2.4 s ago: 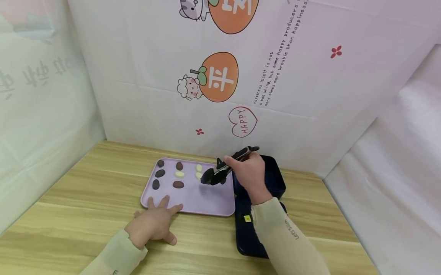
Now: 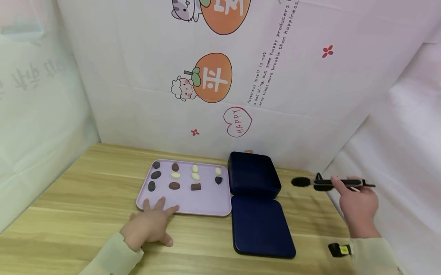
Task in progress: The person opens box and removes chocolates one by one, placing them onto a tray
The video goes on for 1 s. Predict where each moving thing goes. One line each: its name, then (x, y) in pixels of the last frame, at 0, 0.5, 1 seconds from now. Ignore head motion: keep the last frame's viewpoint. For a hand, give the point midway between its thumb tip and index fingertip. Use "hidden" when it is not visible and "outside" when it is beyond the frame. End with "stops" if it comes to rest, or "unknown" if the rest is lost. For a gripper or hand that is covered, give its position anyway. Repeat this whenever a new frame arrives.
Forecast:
black kitchen tongs: (332, 183) (330, 195) (324, 198)
right hand: (341, 179) (343, 191) (338, 197)

